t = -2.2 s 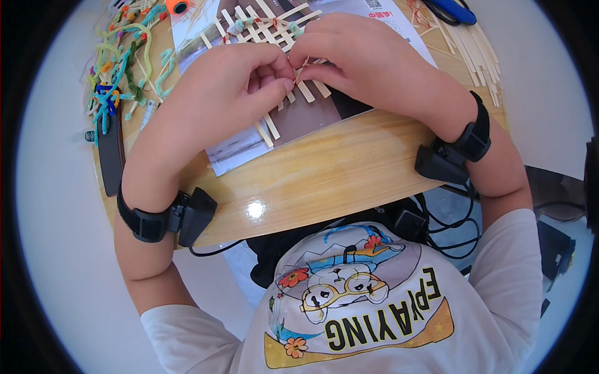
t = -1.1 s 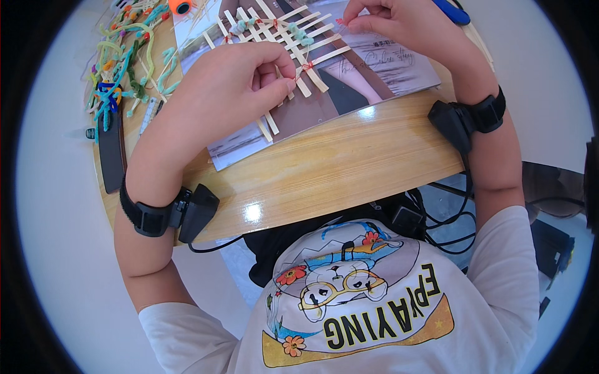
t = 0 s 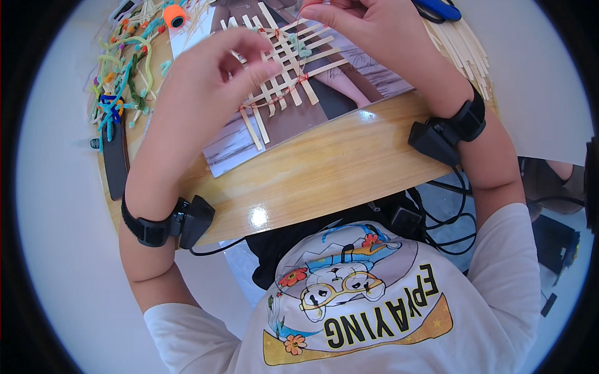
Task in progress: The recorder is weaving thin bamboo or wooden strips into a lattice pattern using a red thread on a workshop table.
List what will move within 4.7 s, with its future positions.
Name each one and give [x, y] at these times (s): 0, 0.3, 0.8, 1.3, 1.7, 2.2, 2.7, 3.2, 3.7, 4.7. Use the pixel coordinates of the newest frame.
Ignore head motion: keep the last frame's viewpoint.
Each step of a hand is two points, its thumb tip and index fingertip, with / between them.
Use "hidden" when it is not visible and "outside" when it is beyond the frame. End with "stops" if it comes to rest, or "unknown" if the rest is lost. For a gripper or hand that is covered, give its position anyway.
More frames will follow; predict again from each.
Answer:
woven bamboo strip lattice: [277, 71] [277, 71] [268, 69] [253, 53] [239, 62] stops
red thread: [299, 24] [276, 31] [309, 26] [310, 31] [325, 13] [333, 119] [342, 135] [332, 143] [332, 170] [351, 151]
left hand: [274, 69]/[273, 55] [282, 41]/[291, 25] [271, 55]/[277, 57] [275, 58]/[280, 60] outside [306, 131]/[324, 134] [309, 179]/[324, 156] [313, 171]/[320, 151] [314, 196]/[318, 179] [308, 210]/[322, 201]
right hand: [307, 14]/[310, 8] [287, 22]/[285, 15] outside [341, 9]/[338, 8] outside [360, 111]/[332, 97] [374, 124]/[350, 105] [335, 185]/[285, 120] [341, 158]/[338, 155] [351, 107]/[350, 100]

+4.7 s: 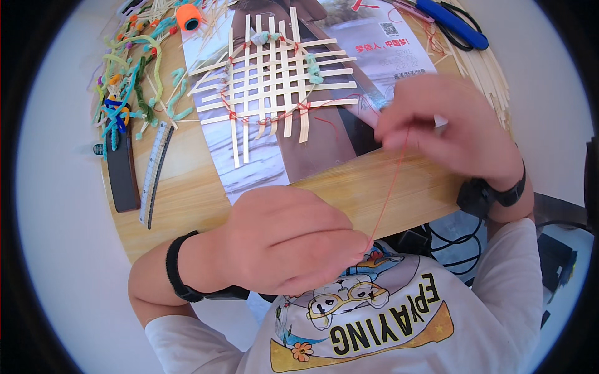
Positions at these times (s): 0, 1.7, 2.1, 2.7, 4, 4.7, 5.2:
woven bamboo strip lattice: [268, 80] [268, 80] [268, 80] [268, 80] [279, 85] [288, 75] [288, 75]
red thread: [389, 192] [394, 171] [398, 176] [342, 132] [348, 137] [340, 130] [340, 126]
left hand: [343, 246]/[361, 242] [357, 229]/[371, 222] [356, 226]/[368, 219] [234, 135]/[234, 127] [226, 117]/[230, 111] [221, 35]/[236, 36] [217, 34]/[238, 21]
right hand: [388, 143]/[388, 136] [546, 302]/[555, 290] [573, 226]/[572, 171] [335, 106]/[314, 56] [302, 112]/[276, 68] [330, 41]/[303, 69] [333, 36]/[316, 61]

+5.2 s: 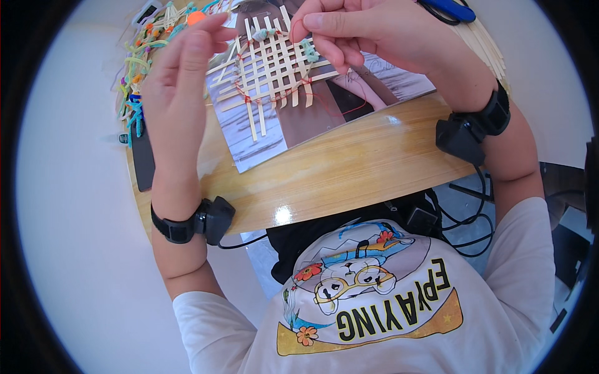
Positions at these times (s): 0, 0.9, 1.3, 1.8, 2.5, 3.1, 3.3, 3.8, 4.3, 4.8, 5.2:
red thread: [323, 96] [325, 104] [339, 111] [328, 106] [322, 100] [329, 108] [345, 111] [342, 106] [336, 106] [336, 110] [326, 103]
left hand: [213, 34]/[231, 22] [259, 58]/[260, 54] [281, 73]/[276, 65] [274, 69]/[267, 62] [275, 75]/[267, 57] [277, 78]/[272, 71] [277, 76]/[272, 71] [278, 79]/[272, 70] [283, 93]/[278, 83] [291, 98]/[283, 91] [290, 99]/[283, 94]
right hand: [305, 23]/[296, 45] [304, 14]/[293, 21] [286, 64]/[262, 58] [298, 56]/[300, 67] [301, 55]/[301, 59] [297, 60]/[279, 45] [289, 70]/[279, 66] [310, 51]/[311, 55] [322, 47]/[315, 47] [331, 82]/[327, 79] [332, 119]/[335, 102]

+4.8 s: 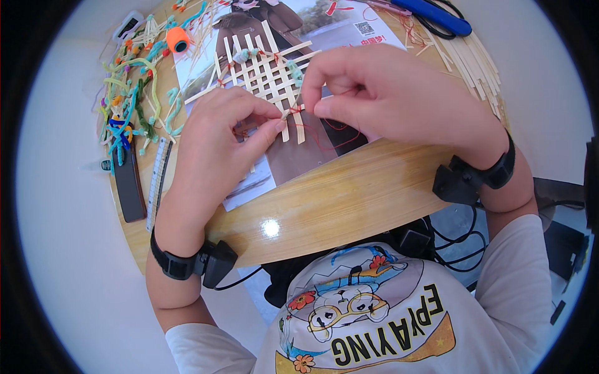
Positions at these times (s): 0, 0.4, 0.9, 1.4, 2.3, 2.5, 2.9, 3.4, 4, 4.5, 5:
woven bamboo strip lattice: [263, 83] [261, 85] [260, 87] [257, 85] [261, 82] [261, 83] [262, 85] [257, 80] [263, 79] [262, 95] [261, 103]
red thread: [329, 142] [317, 131] [309, 109] [294, 106] [338, 69] [343, 59] [334, 58] [366, 63] [293, 40] [261, 82] [260, 93]
left hand: [279, 126]/[270, 119] [277, 127]/[270, 122] [271, 128]/[268, 117] [277, 125]/[271, 119] [276, 110]/[272, 109] [273, 108]/[272, 98] [269, 106]/[270, 85] [282, 114]/[282, 99] [269, 97]/[270, 81] [249, 85]/[232, 58] [247, 88]/[242, 75]
right hand: [323, 111]/[319, 107] [323, 148]/[326, 129] [322, 113]/[325, 100] [292, 94]/[296, 83] [327, 30]/[318, 36] [337, 3]/[330, 19] outside/[325, 14] unknown

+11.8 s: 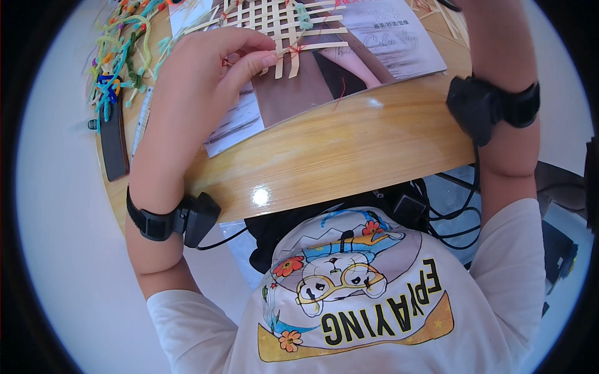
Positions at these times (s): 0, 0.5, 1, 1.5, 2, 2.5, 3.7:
woven bamboo strip lattice: [263, 21] [263, 24] [267, 28] [270, 27] outside [265, 4] [276, 29]
red thread: [339, 77] [300, 38] [300, 46] [302, 47] [344, 56] [360, 6] [310, 54]
left hand: [268, 65]/[262, 51] [268, 58]/[263, 52] [272, 64]/[264, 58] [269, 67]/[267, 57] [248, 80]/[256, 60] [256, 67]/[258, 55] [276, 75]/[272, 68]
right hand: outside [299, 18]/[293, 17] [310, 37]/[300, 29] [301, 26]/[290, 24] [413, 296]/[379, 304] [560, 97]/[554, 102] [312, 31]/[300, 25]

